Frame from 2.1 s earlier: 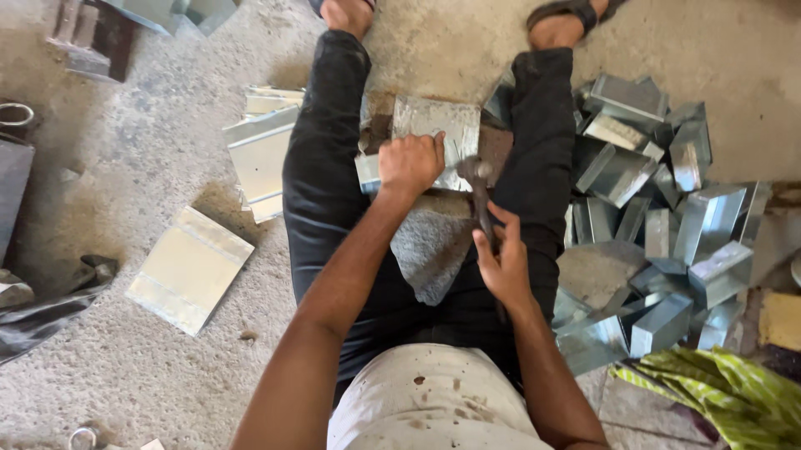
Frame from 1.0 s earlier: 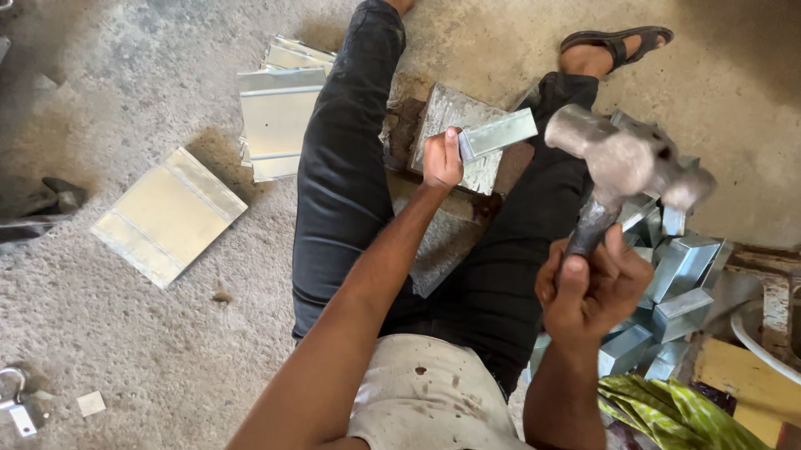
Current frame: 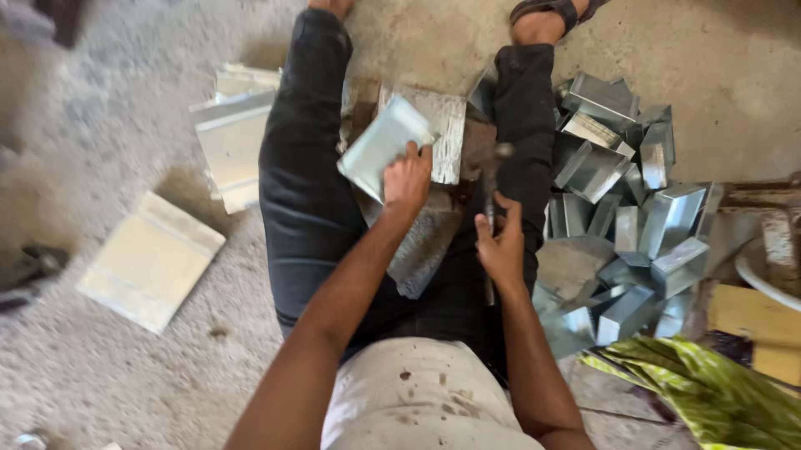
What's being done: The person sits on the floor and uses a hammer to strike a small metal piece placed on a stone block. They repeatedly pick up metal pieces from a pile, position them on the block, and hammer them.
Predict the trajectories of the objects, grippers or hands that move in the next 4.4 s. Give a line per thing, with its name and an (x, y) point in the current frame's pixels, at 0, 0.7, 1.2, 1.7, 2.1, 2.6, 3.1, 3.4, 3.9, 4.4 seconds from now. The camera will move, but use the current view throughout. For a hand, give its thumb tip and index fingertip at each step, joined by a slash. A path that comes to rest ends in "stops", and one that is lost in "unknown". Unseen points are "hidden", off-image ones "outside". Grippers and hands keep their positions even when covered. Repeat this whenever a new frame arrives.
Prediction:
ball-peen hammer: (489, 194) (463, 178) (468, 190) (452, 185) (461, 185) (459, 190) (453, 188) (444, 199) (411, 174) (413, 181)
folded sheet metal box: (386, 148) (399, 161) (395, 171) (390, 169) (389, 171) (396, 146) (404, 108) (434, 124) stops
left hand: (422, 160)/(422, 150) (437, 171)/(411, 117) (364, 166)/(373, 120) (361, 171)/(368, 125) (358, 173)/(360, 128) (383, 104)/(362, 71) (372, 100)/(390, 77) (412, 127)/(439, 96) (423, 136)/(436, 99) (421, 139)/(436, 104)
right hand: (479, 213)/(494, 194) (462, 206)/(473, 184) (461, 209)/(476, 192) (448, 206)/(457, 186) (456, 208)/(468, 189) (454, 210)/(467, 188) (443, 210)/(456, 189) (436, 215)/(443, 200) (417, 188)/(415, 195) (414, 188)/(418, 196)

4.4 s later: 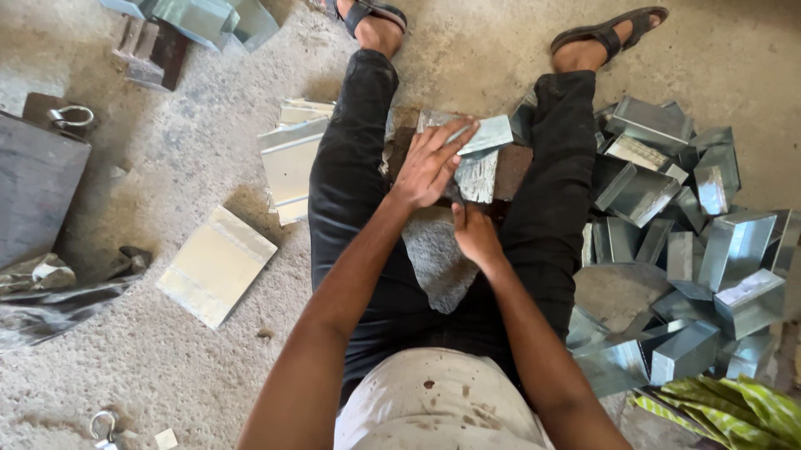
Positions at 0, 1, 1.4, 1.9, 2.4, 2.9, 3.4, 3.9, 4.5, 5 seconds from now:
ball-peen hammer: (456, 196) (489, 174) (497, 175) (482, 191) (487, 207) (503, 210) (493, 214) (499, 208) (503, 216) (512, 214)
folded sheet metal box: (472, 138) (489, 120) (486, 130) (482, 125) (429, 116) (436, 150) (427, 150) (427, 154) hidden hidden
left hand: (459, 154)/(474, 121) (471, 154)/(489, 123) (471, 156)/(491, 124) (469, 149)/(488, 112) (396, 116)/(389, 97) (423, 179)/(419, 159) (446, 206)/(462, 174) (387, 163)/(373, 141) (349, 114)/(341, 91) (446, 214)/(453, 206)
right hand: (456, 203)/(461, 211) (491, 189)/(491, 200) (500, 189)/(496, 210) (486, 198)/(485, 213) (488, 227)/(481, 242) (507, 218)/(494, 232) (476, 227)/(497, 198) (478, 228)/(502, 198) (498, 237)/(525, 203) (618, 333)/(628, 337)

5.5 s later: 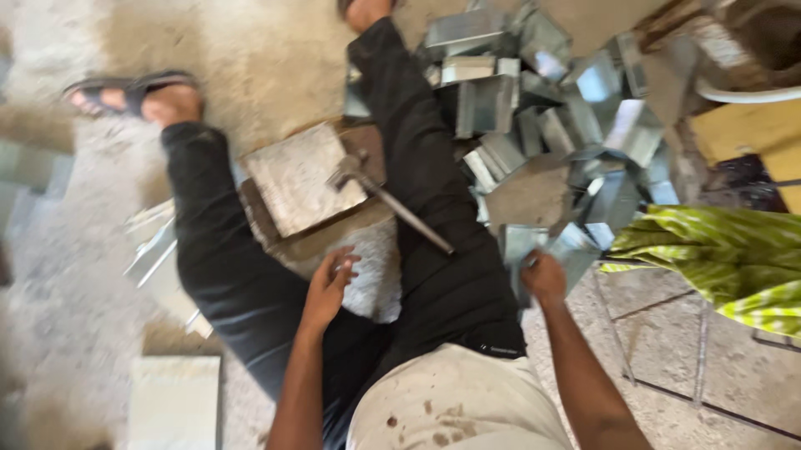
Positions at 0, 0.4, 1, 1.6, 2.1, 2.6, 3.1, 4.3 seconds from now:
folded sheet metal box: (566, 256) (569, 213) (605, 141) (391, 160) (283, 222) (283, 219) (279, 217) (261, 231)
folded sheet metal box: (523, 247) (504, 231) (479, 187) (428, 85) (328, 74) (328, 74) (346, 47) hidden
left hand: (348, 261)/(352, 248) (340, 265)/(347, 253) (332, 269)/(338, 257) (276, 273)/(261, 258) (299, 244)/(277, 218) (321, 231)/(306, 214) (324, 235)/(300, 211) (289, 222)/(264, 195)
right hand: (526, 265)/(527, 256) (542, 214)/(554, 195) (639, 157)/(666, 144) (437, 146)/(468, 129) (305, 184)/(322, 165) (341, 145)/(345, 126) (375, 88)/(367, 53) (350, 213)/(346, 173)

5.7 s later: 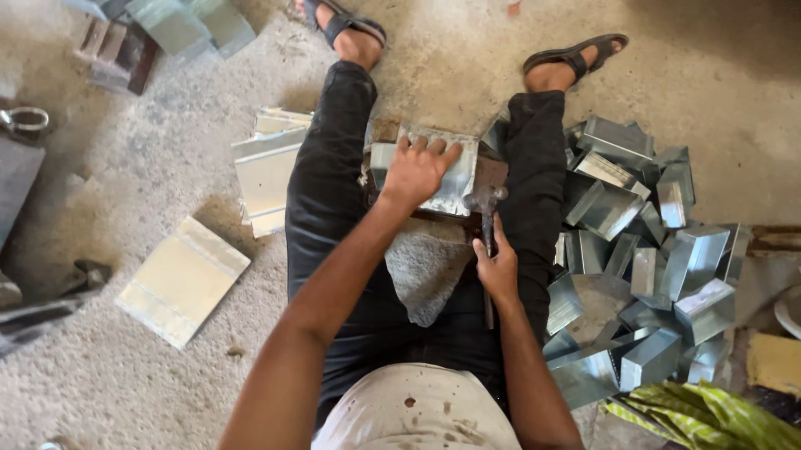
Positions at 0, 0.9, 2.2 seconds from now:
ball-peen hammer: (487, 228) (545, 172) (511, 211)
folded sheet metal box: (423, 172) (418, 180) (457, 160)
left hand: (436, 164)/(454, 149) (438, 168)/(437, 167) (430, 177)/(423, 150)
right hand: (475, 240)/(496, 214) (531, 208)/(558, 172) (500, 248)/(526, 205)

